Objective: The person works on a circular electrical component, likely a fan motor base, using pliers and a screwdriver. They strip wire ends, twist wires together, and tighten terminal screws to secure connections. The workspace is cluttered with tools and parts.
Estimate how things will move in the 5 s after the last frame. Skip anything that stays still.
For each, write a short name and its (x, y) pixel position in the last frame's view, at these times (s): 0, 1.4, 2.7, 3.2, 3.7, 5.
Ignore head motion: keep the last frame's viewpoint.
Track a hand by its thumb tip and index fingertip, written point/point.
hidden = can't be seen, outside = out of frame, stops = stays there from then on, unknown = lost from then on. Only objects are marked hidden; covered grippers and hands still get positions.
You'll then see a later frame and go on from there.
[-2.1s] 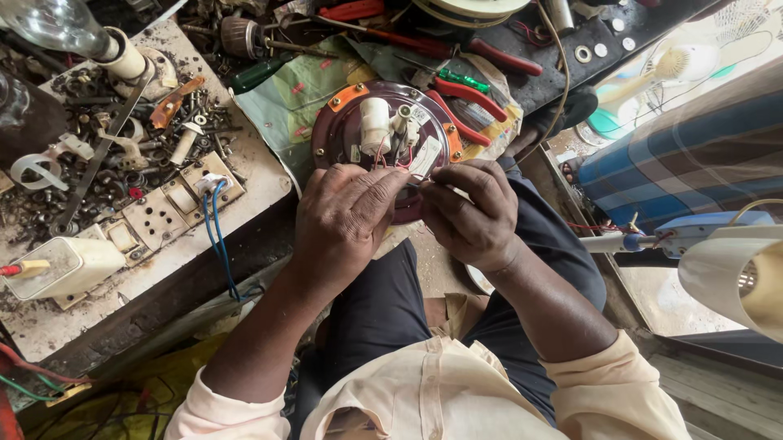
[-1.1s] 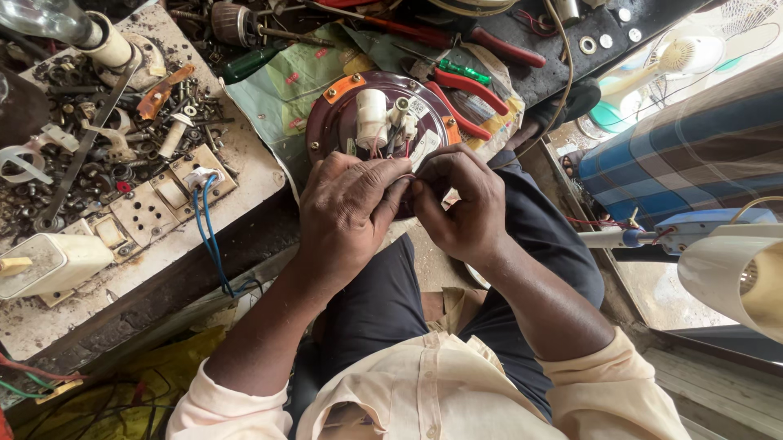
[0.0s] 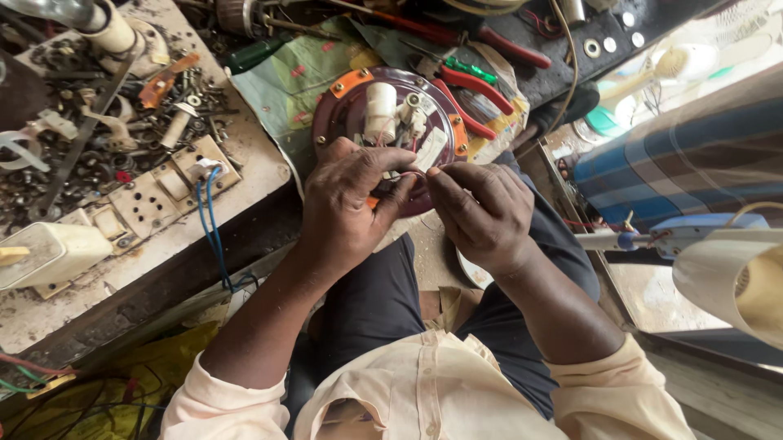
thin red and black motor wires: (404, 172) (410, 173) (419, 160) (417, 152) (410, 139) (389, 119)
left hand: (413, 177)/(411, 154) (417, 181)/(415, 159) (413, 177)/(419, 160) (416, 174)/(420, 157) (418, 159)/(412, 145) (406, 142)/(399, 135)
right hand: (434, 192)/(433, 171) (432, 183)/(436, 173) (436, 176)/(438, 163) (438, 176)/(438, 161) (432, 158)/(436, 145) (507, 80)/(512, 69)

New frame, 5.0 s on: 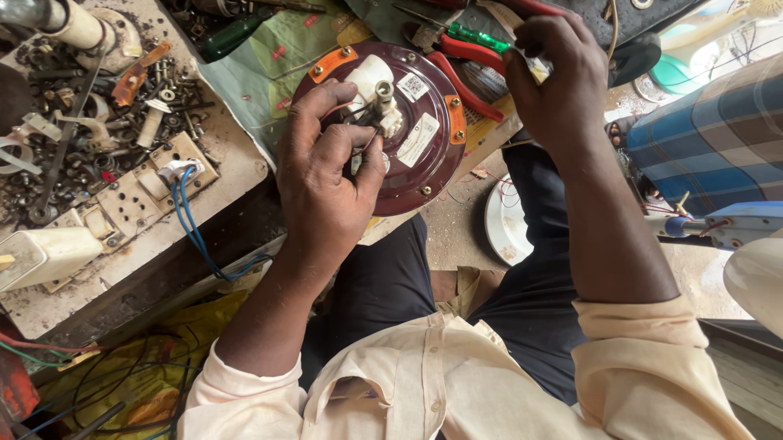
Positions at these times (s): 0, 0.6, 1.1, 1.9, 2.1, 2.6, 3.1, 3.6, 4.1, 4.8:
green-handled screwdriver: (467, 34) (471, 37) (506, 115) (456, 174) (462, 170) (467, 169) (467, 169) (455, 170) (457, 175) (463, 174)
thin red and black motor wires: (358, 120) (355, 118) (339, 121) (362, 113) (360, 114) (362, 117) stops
right hand: (516, 55)/(521, 42) (493, 54)/(498, 28) (529, 125)/(524, 109) (453, 181)/(466, 165) (460, 180)/(472, 162) (461, 179)/(481, 157) (459, 176)/(478, 155) (454, 175)/(466, 164) (453, 175)/(464, 169) (457, 181)/(477, 156)

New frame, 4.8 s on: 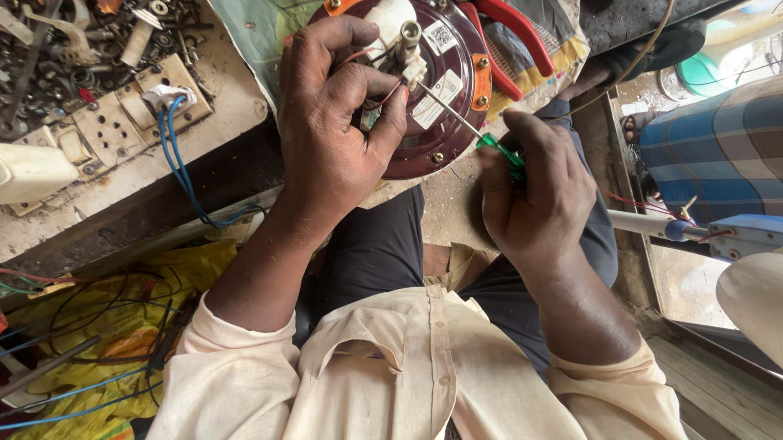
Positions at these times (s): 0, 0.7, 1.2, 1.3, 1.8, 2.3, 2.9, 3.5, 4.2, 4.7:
green-handled screwdriver: (489, 143) (477, 145) (476, 140) (477, 140) (485, 142) (479, 128) (482, 129) (482, 130) (482, 135) (469, 115)
thin red and black motor wires: (378, 64) (377, 77) (378, 85) (378, 85) (382, 82) (387, 85) (387, 85) (390, 89) stops
right hand: (479, 151)/(508, 125) (471, 159)/(477, 146) (466, 144)/(480, 134) (466, 142)/(481, 132) (464, 153)/(500, 130) (481, 138)/(488, 123) (484, 134)/(494, 127) (485, 139)/(488, 140) (486, 130)/(474, 128) (478, 142)/(469, 115)

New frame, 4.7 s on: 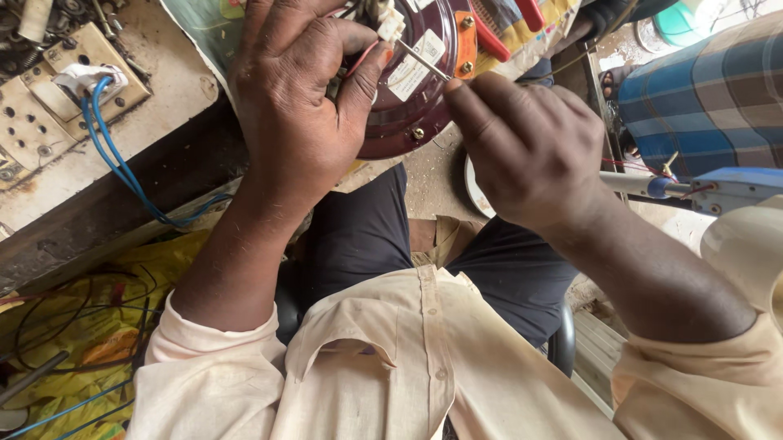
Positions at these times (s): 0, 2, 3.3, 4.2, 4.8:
green-handled screwdriver: (449, 81) outside stops
thin red and black motor wires: (362, 55) (323, 50) (319, 65) (308, 73) (333, 70)
left hand: (378, 50)/(364, 50) (289, 47)/(282, 20) (308, 63)/(307, 54) (326, 76)/(292, 67) (322, 74)/(284, 66)
right hand: (463, 109)/(451, 79) outside (349, 81)/(328, 63) (396, 71)/(386, 49) (370, 78)/(367, 72)

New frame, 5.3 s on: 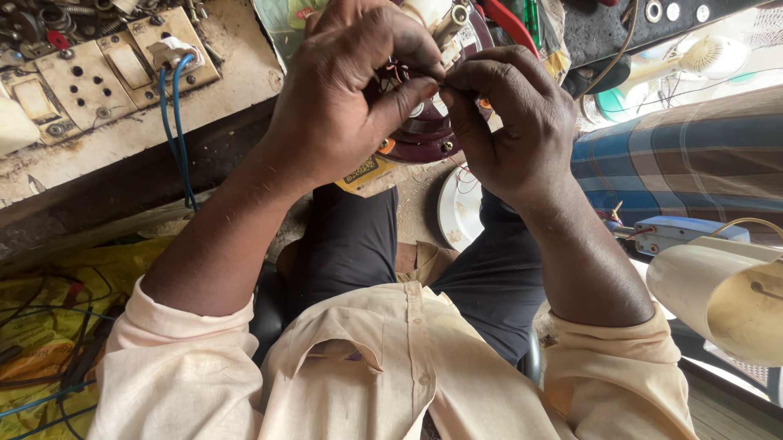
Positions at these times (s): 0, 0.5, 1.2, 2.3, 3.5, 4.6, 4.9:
thin red and black motor wires: (434, 81) (447, 88) (454, 83) (459, 106) (448, 96) (449, 61) (449, 65)
left hand: (430, 86)/(422, 69) (434, 92)/(433, 84) (441, 85)/(446, 62) (440, 114)/(456, 93) (415, 116)/(435, 92) (428, 93)/(439, 75) (426, 88)/(436, 69)
right hand: (448, 90)/(456, 84) (466, 93)/(449, 103) (459, 104)/(457, 78) (465, 126)/(465, 101) (452, 117)/(452, 113) (493, 78)/(495, 58) (477, 91)/(489, 77)

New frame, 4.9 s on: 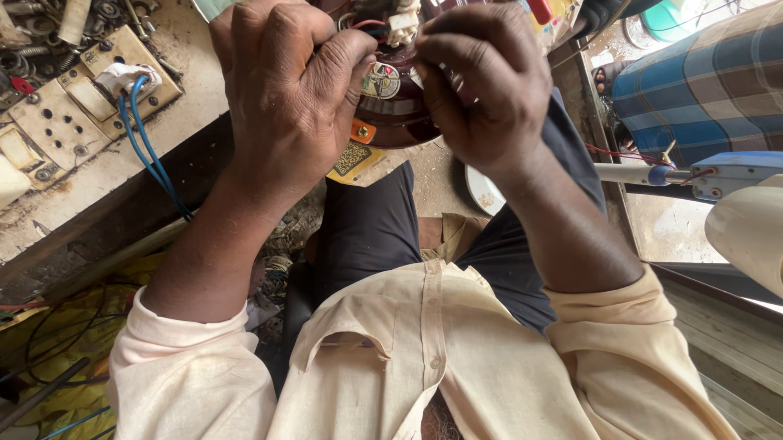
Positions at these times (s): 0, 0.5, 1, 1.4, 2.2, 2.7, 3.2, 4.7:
thin red and black motor wires: (379, 37) (375, 32) (371, 29) (373, 32) (357, 26) (359, 23) hidden (366, 21)
left hand: (361, 68)/(364, 44) (358, 61)/(362, 35) (352, 66)/(361, 42) (355, 66)/(359, 47) (341, 45)/(335, 52) (348, 47)/(341, 52) (352, 57)/(348, 28) (365, 46)/(353, 50)
right hand: (423, 60)/(426, 42) (404, 58)/(415, 42) (397, 71)/(394, 38) (405, 72)/(404, 46) (399, 54)/(415, 37) (403, 51)/(416, 36) (407, 55)/(414, 32) outside

